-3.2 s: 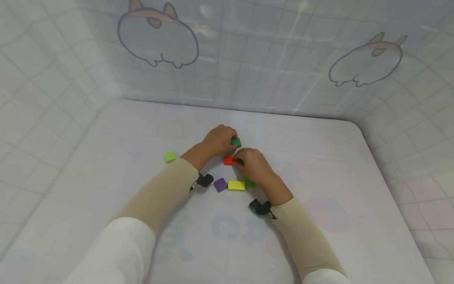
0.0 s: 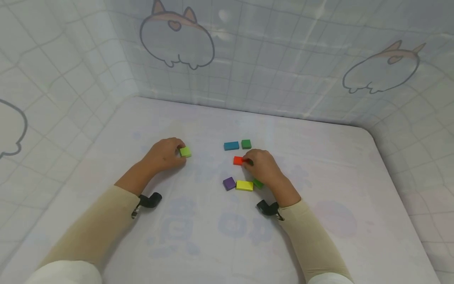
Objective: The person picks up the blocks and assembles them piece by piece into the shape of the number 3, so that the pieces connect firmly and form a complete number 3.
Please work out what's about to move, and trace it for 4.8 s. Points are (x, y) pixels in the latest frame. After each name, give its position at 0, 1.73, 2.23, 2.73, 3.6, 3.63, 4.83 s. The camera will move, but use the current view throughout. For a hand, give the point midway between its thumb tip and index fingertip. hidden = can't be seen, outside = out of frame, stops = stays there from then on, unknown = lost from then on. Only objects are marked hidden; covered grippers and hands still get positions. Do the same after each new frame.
lime green square block: (185, 151) (225, 156) stops
left hand: (175, 153) (217, 157) stops

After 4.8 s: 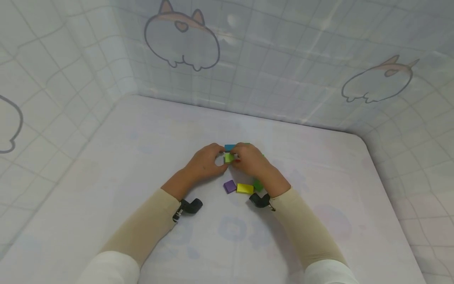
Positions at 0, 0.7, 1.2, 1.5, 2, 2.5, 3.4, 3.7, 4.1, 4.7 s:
lime green square block: (228, 158) (246, 150) (259, 150) (262, 149) (264, 148) (265, 148) (264, 148) stops
left hand: (219, 159) (227, 164) stops
right hand: (225, 160) (241, 154) (254, 152) (258, 151) (261, 150) (262, 147) (262, 147) stops

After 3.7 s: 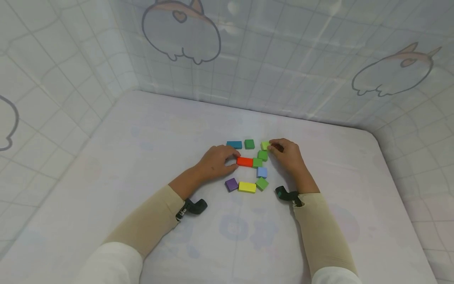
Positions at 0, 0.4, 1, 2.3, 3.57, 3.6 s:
dark green square block: (250, 144) (250, 144) (250, 144) (250, 144) (240, 135) (240, 135)
right hand: (264, 145) (263, 146) (262, 146) (245, 144) (233, 136) (233, 136)

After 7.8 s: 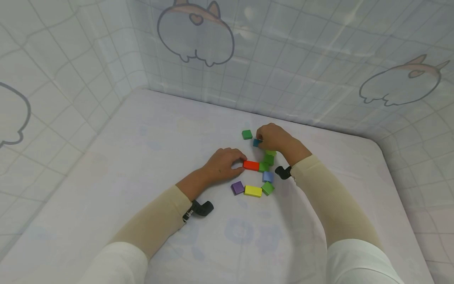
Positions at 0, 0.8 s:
right hand: (252, 143) (243, 133)

